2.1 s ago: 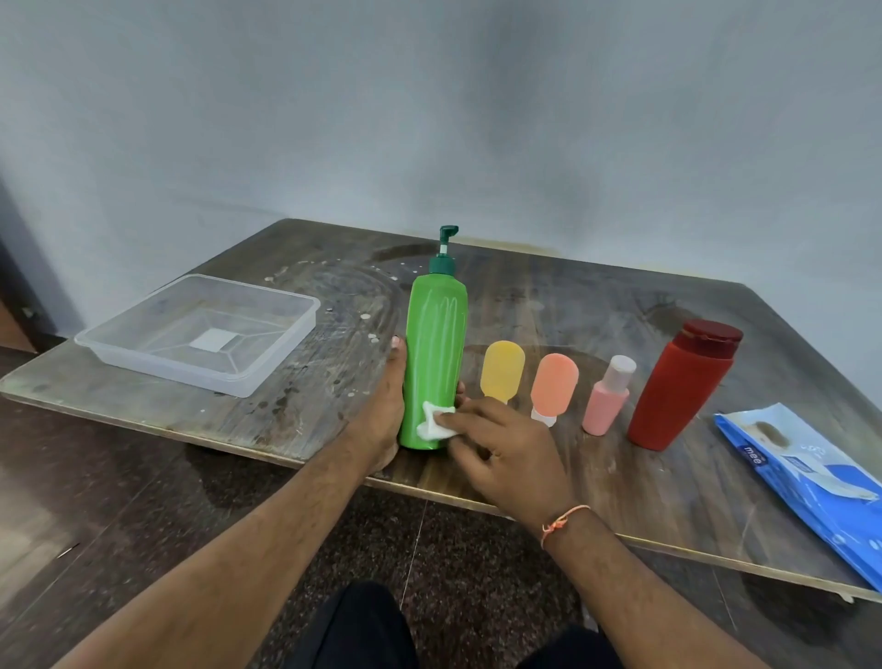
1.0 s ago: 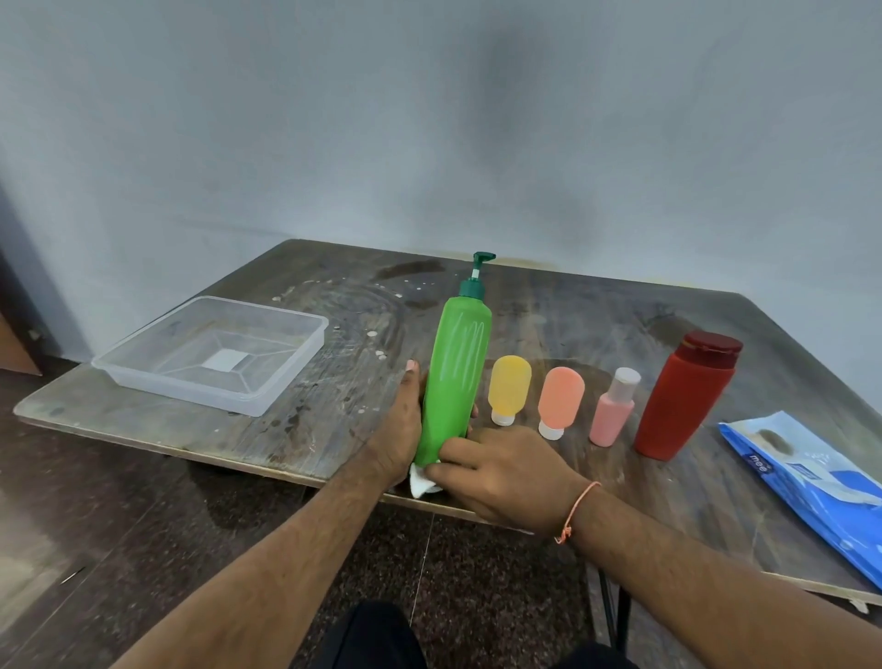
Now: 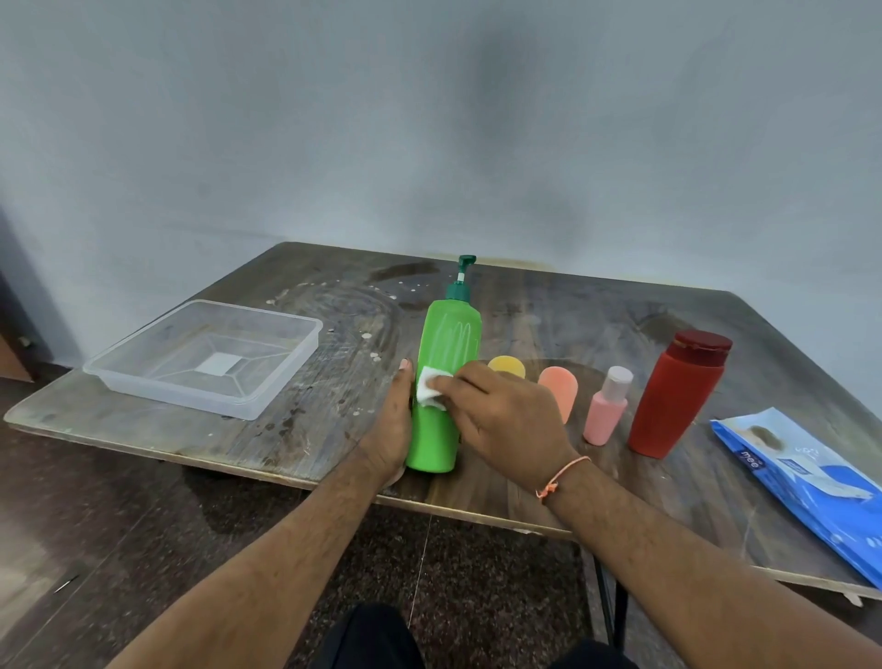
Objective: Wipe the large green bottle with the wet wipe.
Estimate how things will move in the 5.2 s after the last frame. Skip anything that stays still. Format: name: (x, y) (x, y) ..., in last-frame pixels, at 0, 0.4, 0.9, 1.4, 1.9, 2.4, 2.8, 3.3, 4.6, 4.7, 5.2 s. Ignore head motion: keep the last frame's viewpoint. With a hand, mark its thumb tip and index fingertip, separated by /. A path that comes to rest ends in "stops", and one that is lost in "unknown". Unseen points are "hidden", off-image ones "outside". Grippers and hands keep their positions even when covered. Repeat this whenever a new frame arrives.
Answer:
folded white wet wipe: (431, 386) (424, 402) (433, 384) (435, 358) (432, 341) (433, 325) (445, 320) (441, 320) (420, 409) stops
left hand: (409, 365)/(459, 376) (417, 372)/(461, 388) (419, 374)/(461, 392) (418, 373)/(464, 401) (419, 374)/(465, 405) (420, 373)/(471, 403) (421, 376)/(471, 407) (421, 377)/(471, 407) (418, 381)/(456, 397) (414, 371)/(459, 390) (406, 363)/(458, 383)
right hand: (445, 396)/(436, 379) (441, 408)/(430, 394) (452, 393)/(437, 376) (453, 372)/(438, 351) (451, 355)/(436, 333) (447, 339)/(436, 318) (460, 330)/(448, 311) (458, 329)/(445, 309) (438, 424)/(420, 407) stops

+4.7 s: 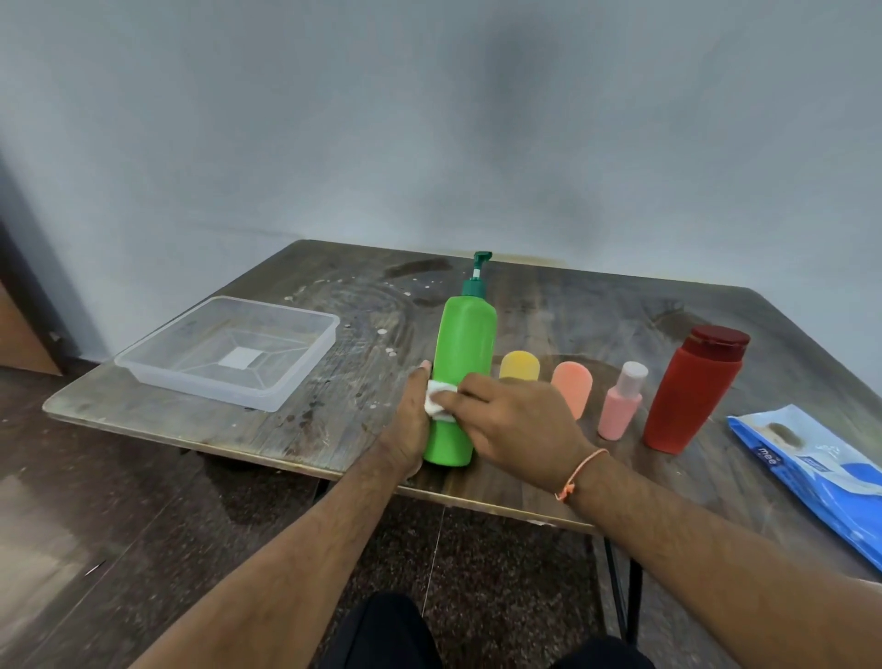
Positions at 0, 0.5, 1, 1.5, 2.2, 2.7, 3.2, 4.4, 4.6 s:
large green pump bottle: (462, 368) (456, 369) (448, 363) (446, 368) (436, 368) stops
folded white wet wipe: (440, 400) (437, 401) (429, 386) (449, 414) (443, 434) (453, 433) (461, 407) (455, 387) (459, 351)
left hand: (430, 365)/(474, 384) (422, 357)/(474, 377) (419, 355)/(466, 375) (413, 354)/(467, 377) (406, 348)/(468, 379) (404, 349)/(463, 376) (402, 352)/(452, 368) (401, 355)/(459, 361) (402, 355)/(461, 360)
right hand: (457, 411)/(441, 395) (456, 413)/(438, 397) (444, 398)/(429, 382) (466, 421)/(451, 404) (462, 441)/(446, 426) (472, 436)/(457, 421) (480, 410)/(466, 398) (473, 387)/(462, 375) (475, 357)/(465, 342)

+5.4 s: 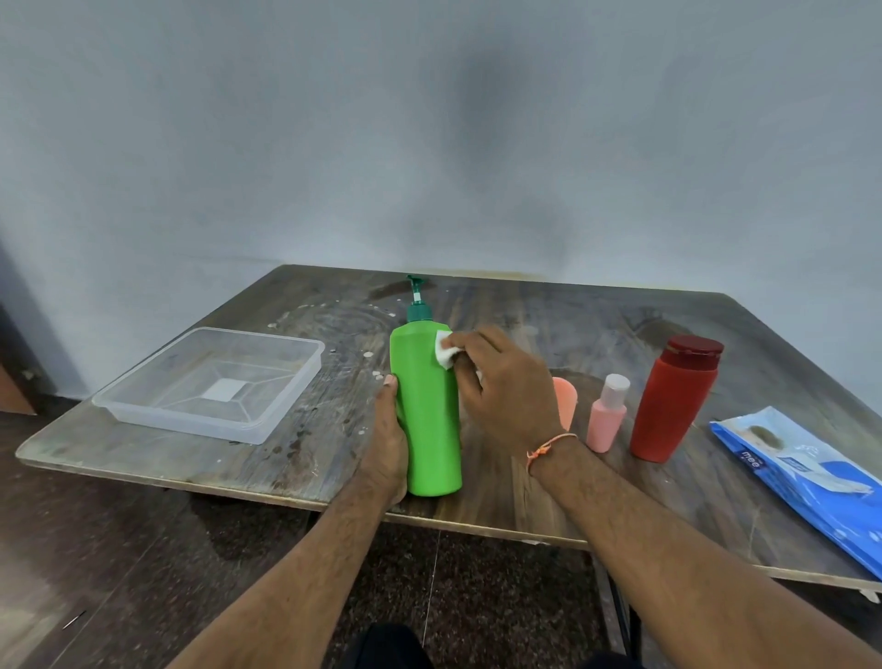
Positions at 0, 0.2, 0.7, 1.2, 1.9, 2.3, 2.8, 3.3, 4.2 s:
folded white wet wipe: (445, 349) (423, 373) (423, 359) (396, 371) (410, 436) (419, 343) (429, 453) (416, 401) (461, 418)
left hand: (391, 377)/(451, 393) (392, 379)/(447, 388) (397, 379)/(447, 386) (395, 383)/(440, 400) (393, 389)/(448, 404) (392, 388)/(448, 399) (394, 391)/(444, 406) (406, 390)/(451, 396) (405, 369)/(444, 382)
right hand: (462, 352)/(450, 341) (441, 380)/(425, 365) (439, 362)/(428, 353) (405, 372)/(402, 367) (422, 441)/(413, 434) (436, 345)/(424, 331) (447, 462)/(426, 443) (434, 408)/(414, 394) (469, 433)/(458, 404)

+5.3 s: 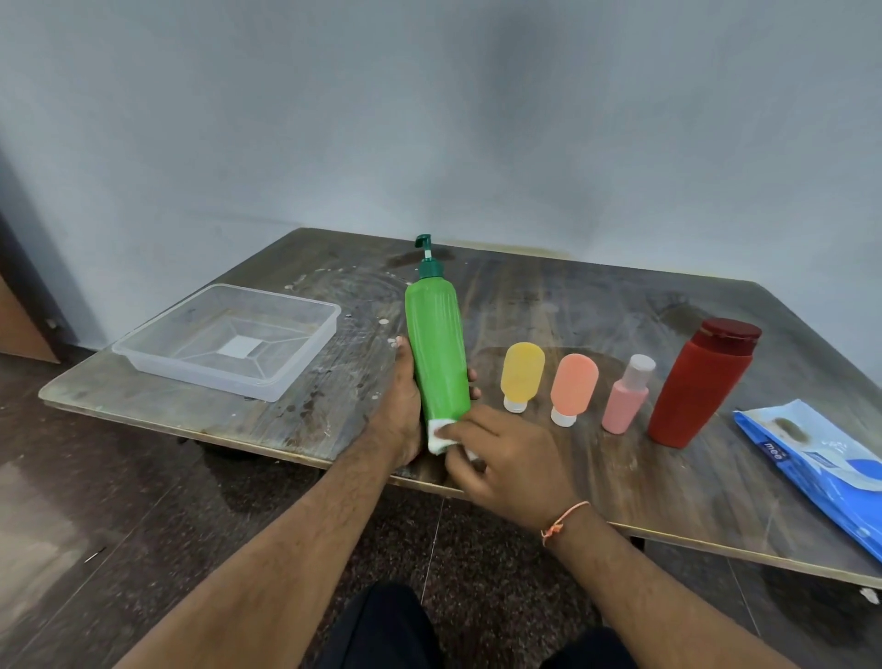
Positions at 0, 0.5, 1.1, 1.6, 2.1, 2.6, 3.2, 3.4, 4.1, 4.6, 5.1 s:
large green pump bottle: (438, 355) (452, 353) (457, 356) (450, 354) (439, 356) (435, 354) (433, 355) (433, 354) (430, 354) (438, 358) (446, 363)
folded white wet wipe: (441, 436) (451, 418) (444, 426) (453, 427) (454, 411) (458, 431) (453, 415) (464, 428) (460, 434) (468, 397) (466, 415)
left hand: (403, 337)/(468, 366) (418, 338)/(479, 376) (427, 343)/(479, 386) (420, 343)/(477, 375) (402, 341)/(468, 369) (401, 338)/(467, 362) (400, 340)/(465, 365) (402, 339)/(466, 364) (398, 340)/(464, 365) (406, 346)/(457, 365) (410, 344)/(465, 370)
right hand: (455, 442)/(443, 431) (465, 420)/(454, 408) (459, 429)/(445, 418) (462, 422)/(456, 421) (470, 417)/(459, 406) (466, 421)/(464, 425) (472, 417)/(459, 410) (472, 420)/(467, 424) (468, 426)/(463, 432) (485, 405)/(471, 391) (474, 408)/(470, 411)

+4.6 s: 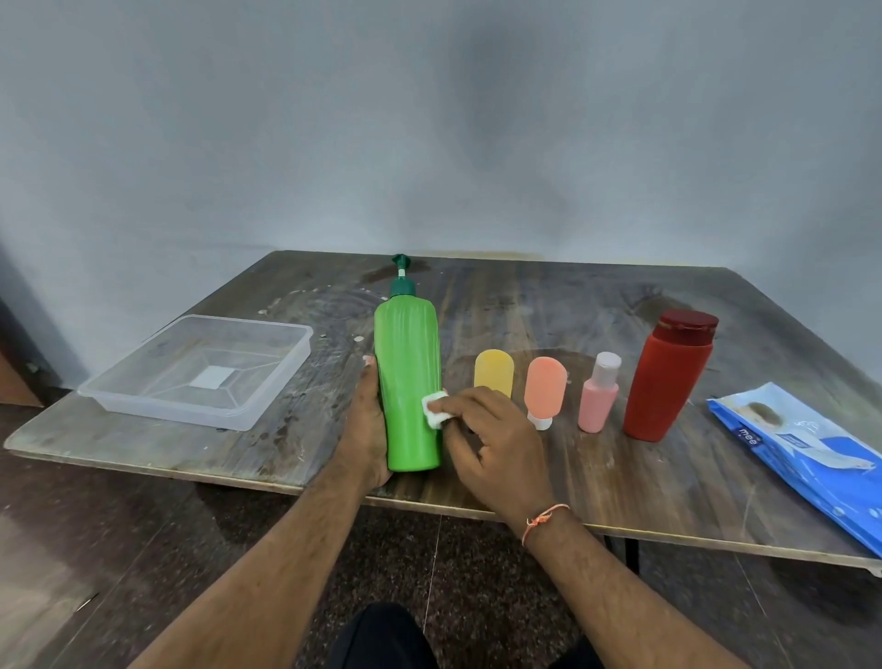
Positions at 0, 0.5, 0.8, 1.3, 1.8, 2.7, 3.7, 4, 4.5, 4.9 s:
large green pump bottle: (408, 372) (415, 376) (420, 379) (417, 377) (413, 378) (413, 380) (418, 383) stops
folded white wet wipe: (436, 410) (435, 429) (434, 426) (432, 403) (402, 406) (410, 393) (406, 391) (393, 364) (410, 360) (404, 348)
left hand: (373, 363)/(429, 377) (376, 361)/(436, 382) (384, 363)/(437, 382) (385, 363)/(439, 379) (382, 361)/(439, 377) (385, 365)/(443, 375) (386, 365)/(438, 372) (387, 365)/(432, 365) stops
right hand: (453, 416)/(438, 403) (443, 421)/(439, 424) (443, 422)/(437, 422) (443, 405)/(434, 402) (418, 417)/(401, 411) (420, 399)/(412, 401) (412, 397)/(406, 395) (407, 370)/(393, 367) (417, 362)/(412, 363) (414, 349)/(405, 350)

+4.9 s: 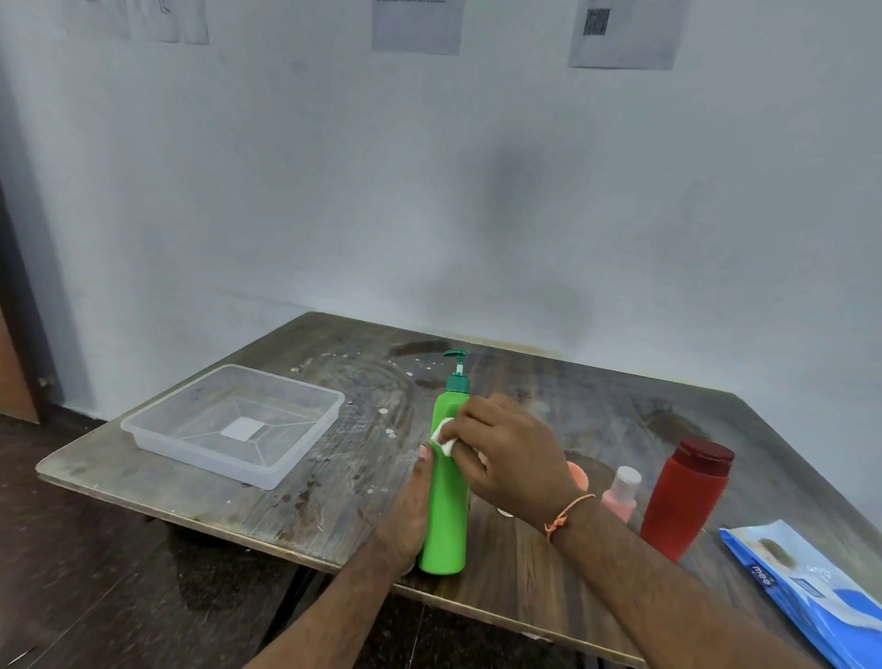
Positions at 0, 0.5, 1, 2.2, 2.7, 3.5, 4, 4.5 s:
folded white wet wipe: (444, 436) (455, 420) (470, 411) (454, 418) (456, 429) (468, 428) (457, 440) (451, 468)
left hand: (428, 449)/(466, 470) (427, 446)/(466, 473) (429, 447)/(468, 469) (414, 440)/(467, 468) (413, 441)/(470, 472) (412, 441)/(466, 470) (411, 438)/(464, 464) (404, 442)/(456, 459)
right hand: (453, 439)/(445, 438) (467, 421)/(455, 419) (482, 413)/(470, 410) (468, 425)/(456, 417) (465, 435)/(458, 429) (477, 433)/(469, 427) (469, 448)/(459, 441) (460, 471)/(452, 466)

